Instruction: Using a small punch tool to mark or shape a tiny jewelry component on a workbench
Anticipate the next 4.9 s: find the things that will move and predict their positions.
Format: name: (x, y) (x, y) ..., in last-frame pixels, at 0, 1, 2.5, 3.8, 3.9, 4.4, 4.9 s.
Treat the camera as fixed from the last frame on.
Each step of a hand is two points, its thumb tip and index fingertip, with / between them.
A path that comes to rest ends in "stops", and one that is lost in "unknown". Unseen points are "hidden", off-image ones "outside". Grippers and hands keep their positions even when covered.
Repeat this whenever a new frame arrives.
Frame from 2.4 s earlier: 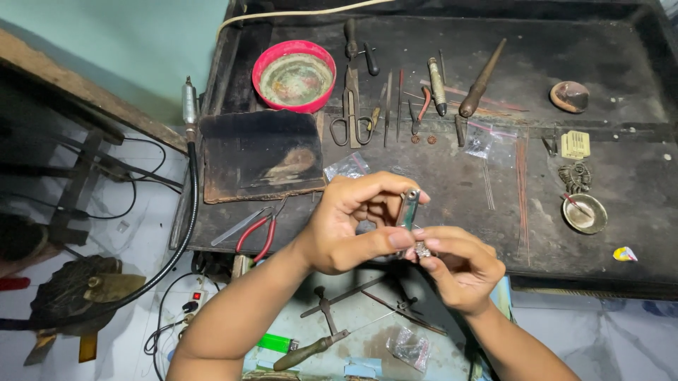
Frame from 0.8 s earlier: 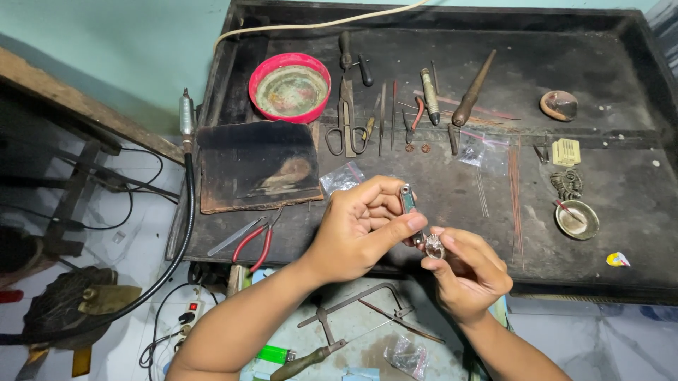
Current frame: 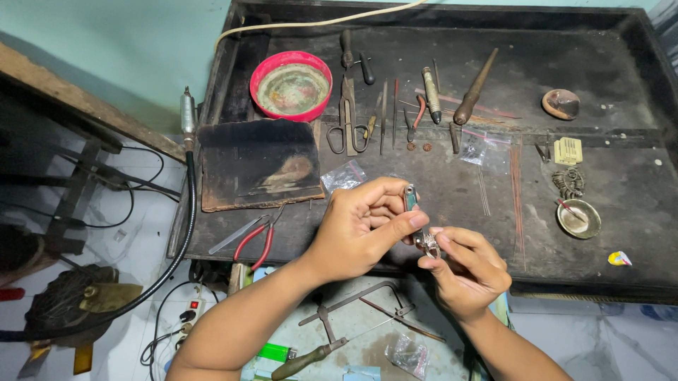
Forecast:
left hand: (420, 221)/(414, 204) (417, 222)/(411, 206) (415, 221)/(404, 209) (415, 219)/(403, 213) (414, 218)/(405, 217) (413, 216)/(407, 217) (412, 218)/(407, 208)
right hand: (426, 260)/(442, 241) (417, 265)/(437, 243) (417, 263)/(427, 248) (416, 259)/(426, 252) (418, 258)/(427, 252) (415, 264)/(426, 256) (424, 267)/(438, 255)

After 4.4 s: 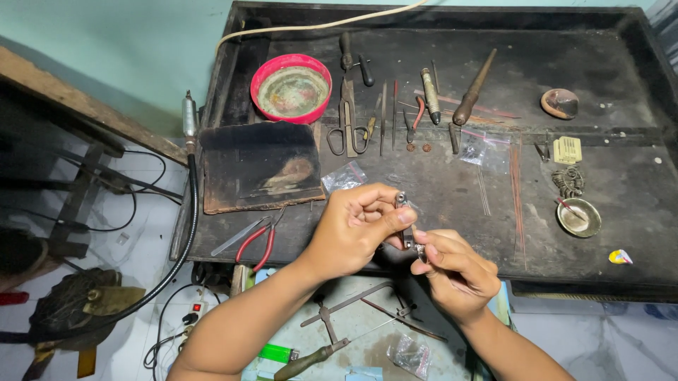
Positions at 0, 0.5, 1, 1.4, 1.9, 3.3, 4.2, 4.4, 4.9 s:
ornate silver ring: (420, 252) (427, 251) (435, 251) (430, 246) (425, 247) (420, 248) (420, 253) stops
left hand: (412, 215)/(406, 217) (411, 217)/(406, 207) (421, 230)/(417, 213) (419, 226)/(412, 210) (413, 225)/(409, 211) (412, 223)/(404, 210) stops
right hand: (415, 263)/(426, 255) (424, 266)/(438, 254) (424, 268)/(446, 256) (420, 264)/(442, 246) (417, 262)/(437, 243) (411, 265)/(433, 243) (414, 267)/(429, 253) stops

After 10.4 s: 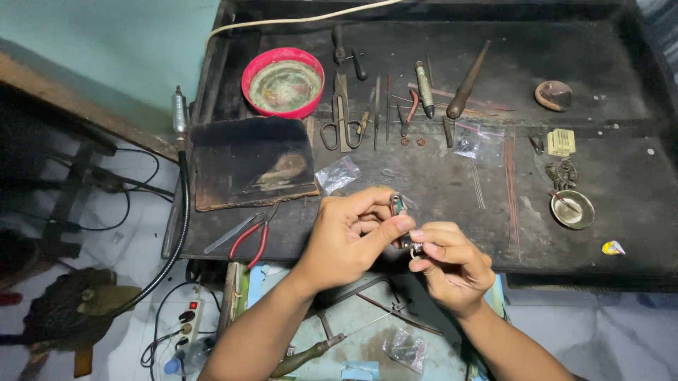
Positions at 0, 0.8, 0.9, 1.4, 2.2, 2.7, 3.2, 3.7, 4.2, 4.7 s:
green and silver nail clipper: (399, 215) (400, 219) (400, 219) (399, 219) (400, 212) (399, 216) (402, 216) (408, 242) (405, 240) (402, 213)
ornate silver ring: (416, 250) (417, 251) (417, 251) (418, 250) (419, 248) (417, 249) (422, 250) (438, 247) (434, 238) (433, 242)
left hand: (407, 223)/(397, 216) (407, 219)/(400, 218) (407, 219)/(402, 218) (406, 218)/(403, 217) (411, 220)/(402, 214) (407, 216)/(403, 216) (406, 222)/(404, 210) (395, 258)/(421, 223) (393, 260)/(422, 221) (407, 230)/(404, 202)
right hand: (418, 264)/(430, 251) (416, 265)/(427, 253) (417, 264)/(428, 253) (417, 262)/(429, 254) (420, 260)/(430, 249) (418, 264)/(427, 251) (421, 267)/(435, 253) (434, 255)/(454, 248) (434, 250)/(447, 239) (430, 253)/(444, 240)

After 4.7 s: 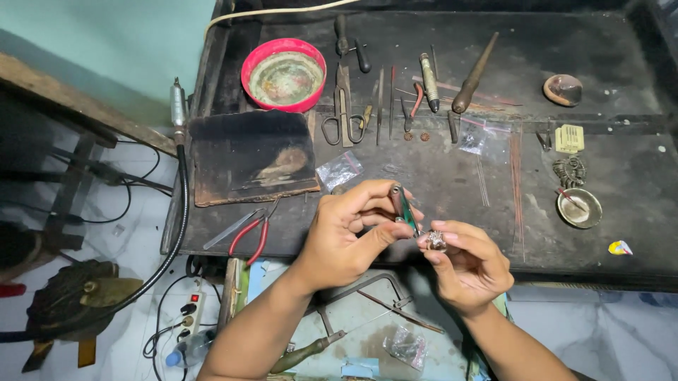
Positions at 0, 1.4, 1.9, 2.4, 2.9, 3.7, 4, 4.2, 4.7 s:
ornate silver ring: (435, 241) (424, 245) (422, 249) stops
left hand: (409, 230)/(407, 200) (414, 223)/(411, 207) (412, 222)/(401, 215) (411, 218)/(405, 220) (412, 215)/(403, 225) (410, 218)/(401, 215) (409, 215)/(397, 224) (409, 214)/(406, 219) (412, 213)/(410, 221)
right hand: (433, 252)/(447, 239) (420, 265)/(436, 242) (415, 267)/(437, 244) (416, 269)/(430, 254) stops

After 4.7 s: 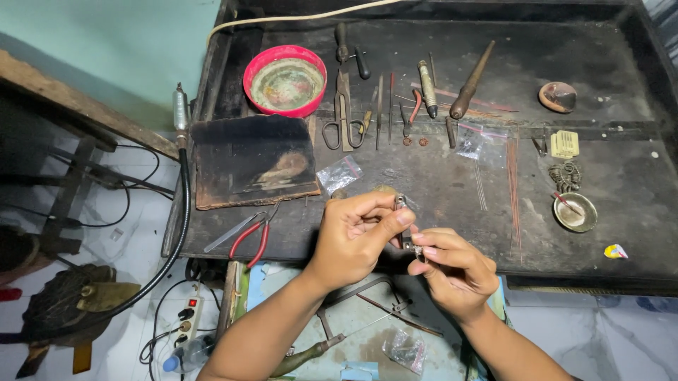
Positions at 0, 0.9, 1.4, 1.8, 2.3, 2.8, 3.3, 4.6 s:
green and silver nail clipper: (404, 219) (403, 221) (404, 268) (402, 220) stops
ornate silver ring: (418, 252) (427, 256) (440, 258) (437, 257) (434, 255) (429, 251) (426, 248) (419, 245)
left hand: (411, 215)/(410, 223) (410, 221)/(401, 232) (395, 294)/(421, 250) (411, 244)/(411, 202) (415, 238)/(412, 196) (417, 236)/(415, 206) (418, 232)/(414, 208) (415, 221)/(402, 224)
right hand: (413, 270)/(428, 255) (424, 272)/(442, 257) (434, 274)/(464, 257) (425, 278)/(450, 255) (425, 272)/(451, 250) (422, 266)/(440, 247) (418, 261)/(435, 243) (416, 259)/(428, 241)

